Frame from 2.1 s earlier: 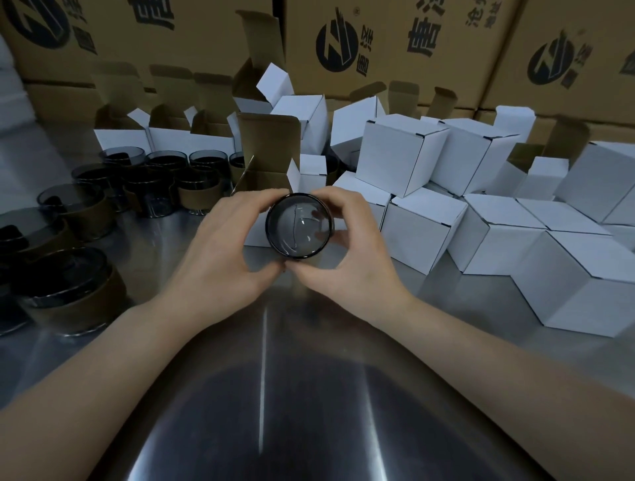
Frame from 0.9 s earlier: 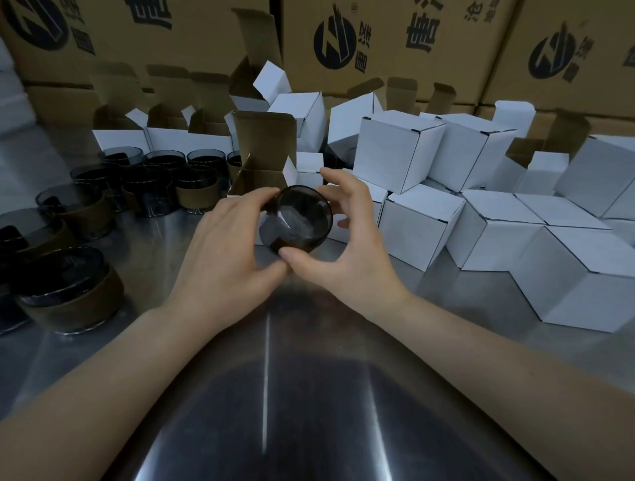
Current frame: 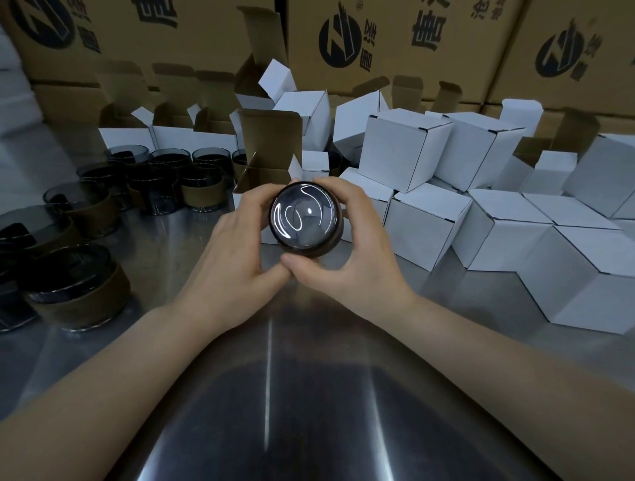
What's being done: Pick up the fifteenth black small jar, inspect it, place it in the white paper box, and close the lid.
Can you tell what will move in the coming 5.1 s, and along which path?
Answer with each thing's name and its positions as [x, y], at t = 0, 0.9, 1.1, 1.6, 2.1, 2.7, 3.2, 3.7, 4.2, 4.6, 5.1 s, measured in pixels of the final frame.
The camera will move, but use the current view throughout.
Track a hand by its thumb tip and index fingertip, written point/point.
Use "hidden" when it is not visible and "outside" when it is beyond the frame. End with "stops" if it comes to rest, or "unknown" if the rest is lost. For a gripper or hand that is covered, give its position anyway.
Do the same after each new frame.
black glass jar with brown sleeve: [306, 219] [305, 205] [308, 209] [313, 221] [309, 228] [283, 225] [299, 225] [307, 216] [304, 223] [309, 218] [307, 212]
left hand: [298, 260]/[292, 187] [281, 213]/[264, 186] [275, 212]/[278, 190] [319, 273]/[298, 177] [328, 262]/[301, 181] [308, 232]/[265, 165] [323, 250]/[288, 194] [320, 245]/[299, 195] [309, 256]/[298, 195] [294, 256]/[276, 184] [271, 230]/[245, 171]
right hand: [283, 254]/[309, 184] [319, 208]/[305, 198] [313, 216]/[315, 196] [302, 225]/[308, 193] [326, 194]/[294, 206] [310, 223]/[291, 196] [293, 239]/[286, 210] [321, 235]/[301, 198] [313, 204]/[298, 202] [310, 217]/[306, 207] [309, 220]/[312, 195]

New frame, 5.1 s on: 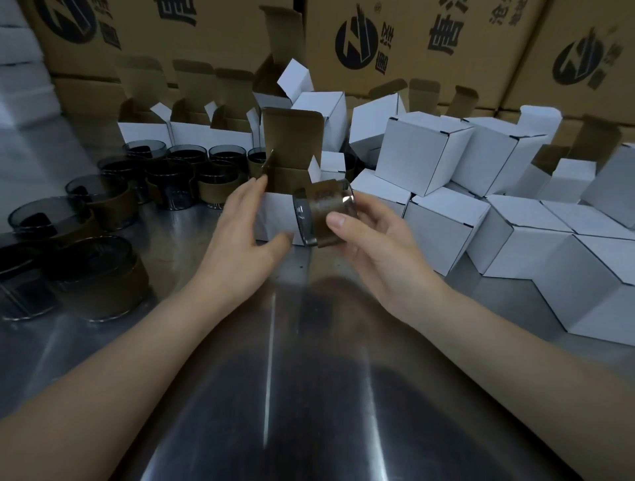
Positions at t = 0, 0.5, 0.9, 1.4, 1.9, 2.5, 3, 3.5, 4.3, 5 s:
black glass jar with brown sleeve: [325, 212] [350, 177] [352, 187] [351, 194] [339, 200] [335, 206] hidden hidden [314, 210] [305, 220]
white paper box: [286, 196] [305, 206] [311, 202] [313, 209] [302, 216] [308, 221] [309, 224] [311, 219] [312, 216] [306, 239]
left hand: [288, 229]/[264, 169] [318, 227]/[290, 178] [315, 236]/[292, 165] [320, 248]/[309, 194] [317, 241]/[287, 170] [317, 268]/[317, 179] [314, 265]/[325, 192] [322, 257]/[319, 181] [343, 257]/[294, 182] [342, 248]/[300, 195]
right hand: [329, 220]/[330, 195] [356, 186]/[361, 157] [345, 198]/[370, 157] [338, 213]/[357, 160] [334, 227]/[348, 169] [319, 227]/[338, 186] [329, 229]/[326, 194] [325, 220]/[318, 197] [334, 227]/[329, 195] [349, 225]/[334, 211]

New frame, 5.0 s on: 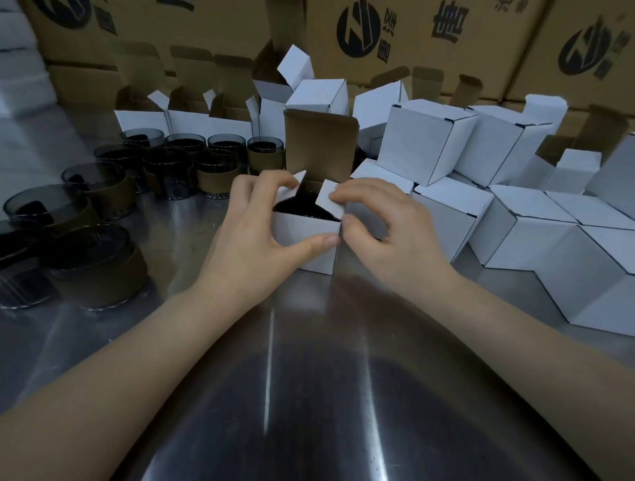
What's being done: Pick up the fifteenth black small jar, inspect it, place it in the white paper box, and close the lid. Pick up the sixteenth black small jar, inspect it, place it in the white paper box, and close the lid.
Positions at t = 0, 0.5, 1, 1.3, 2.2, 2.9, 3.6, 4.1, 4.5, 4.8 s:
white paper box: [307, 228] [317, 230] [314, 231] [313, 232] [312, 232] [311, 230] [305, 216] [299, 200] [317, 196] [317, 195]
left hand: [343, 237]/[301, 184] [297, 205]/[311, 203] [300, 211]/[306, 171] [319, 221]/[320, 193] [304, 206]/[321, 191] [302, 211]/[294, 163] [290, 193]/[278, 164] [278, 191]/[274, 193] [295, 224]/[298, 185] [307, 234]/[310, 178]
right hand: [350, 214]/[335, 200] [348, 208]/[336, 205] [350, 205]/[341, 172] [370, 205]/[335, 193] [346, 213]/[332, 198] [332, 212]/[329, 203] [333, 203]/[327, 182] [340, 230]/[328, 195] [354, 231]/[342, 196] [353, 229]/[343, 196]

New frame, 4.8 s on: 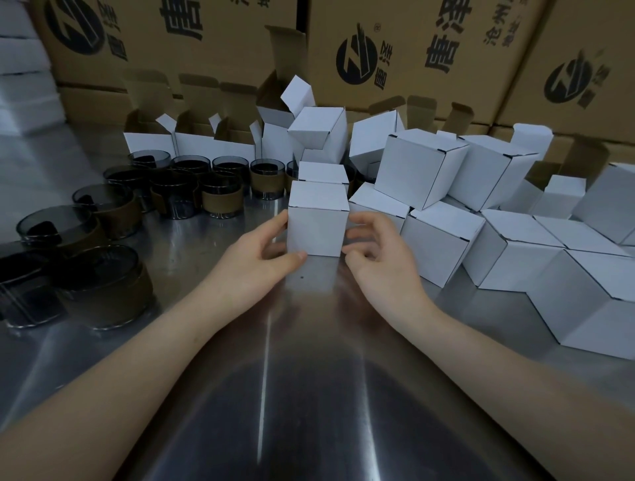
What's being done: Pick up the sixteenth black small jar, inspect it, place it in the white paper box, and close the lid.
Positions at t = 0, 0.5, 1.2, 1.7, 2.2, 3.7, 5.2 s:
black glass jar with brown sleeve: [222, 194] [222, 194] [225, 195] [227, 205] [319, 211] [321, 229] [322, 237]
left hand: [308, 255]/[311, 203] [282, 244]/[294, 220] [243, 209]/[216, 182] [241, 211]/[219, 197] [330, 243]/[302, 182] [334, 261]/[308, 192] [320, 272]/[310, 198]
right hand: [352, 251]/[342, 219] [350, 257]/[343, 249] [344, 261]/[330, 257] [343, 254]/[331, 249] [332, 245]/[348, 197] [314, 268]/[337, 210] [307, 266]/[346, 195]

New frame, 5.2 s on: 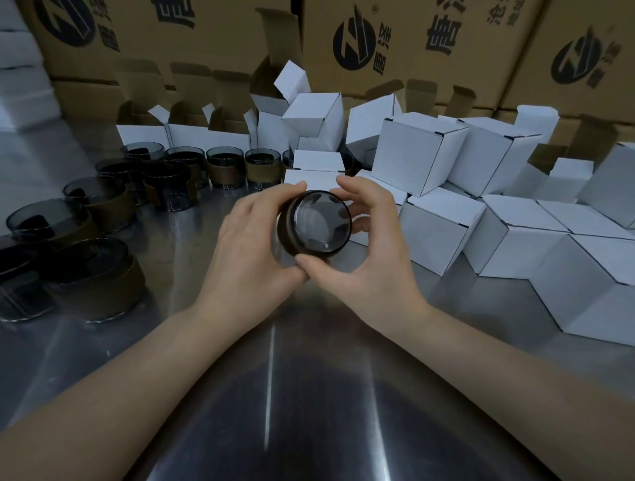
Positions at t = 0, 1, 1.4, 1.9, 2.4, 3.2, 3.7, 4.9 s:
black glass jar with brown sleeve: [315, 225] [313, 224] [324, 237] [330, 212] [313, 202] [304, 227] [321, 225] [302, 219]
left hand: [314, 262]/[302, 185] [321, 263]/[307, 191] [302, 262]/[327, 204] [305, 247]/[313, 195] [318, 229]/[298, 184] [277, 200]/[310, 209] [324, 256]/[317, 198] [270, 187]/[343, 251]
right hand: [300, 255]/[337, 181] [304, 251]/[344, 179] [343, 197]/[310, 210] [330, 211]/[347, 190] [346, 214]/[338, 188] [313, 248]/[323, 172] [331, 219]/[322, 207] [317, 252]/[301, 187]

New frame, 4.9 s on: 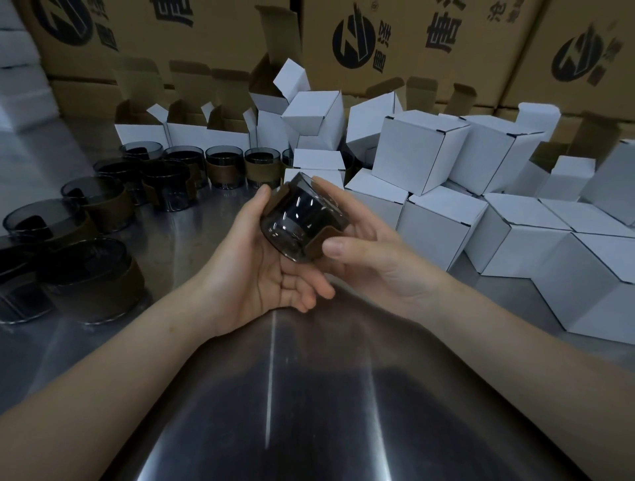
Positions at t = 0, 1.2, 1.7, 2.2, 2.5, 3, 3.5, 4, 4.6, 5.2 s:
black glass jar with brown sleeve: [303, 218] [344, 210] [347, 209] [364, 197] [390, 178] [402, 155] [391, 160] [383, 161] [362, 178] [345, 199]
white paper box: [314, 119] [321, 117] [319, 107] [296, 93] [283, 170] [335, 224] [350, 254] [344, 262] stops
left hand: [270, 186]/[344, 251] [328, 96]/[308, 75] [326, 100]/[300, 76] [314, 138]/[243, 69] [316, 223]/[236, 149] [353, 283]/[307, 202] [342, 257]/[323, 178] [355, 273]/[330, 193] [356, 279]/[313, 198] [359, 280]/[307, 182]
right hand: [318, 251]/[301, 186] [348, 202]/[342, 205] [352, 200]/[344, 202] [370, 190]/[361, 196] [402, 167]/[381, 174] [419, 159]/[396, 147] [407, 165]/[385, 152] [401, 158]/[383, 144] [343, 200]/[370, 143] [331, 226]/[341, 162]

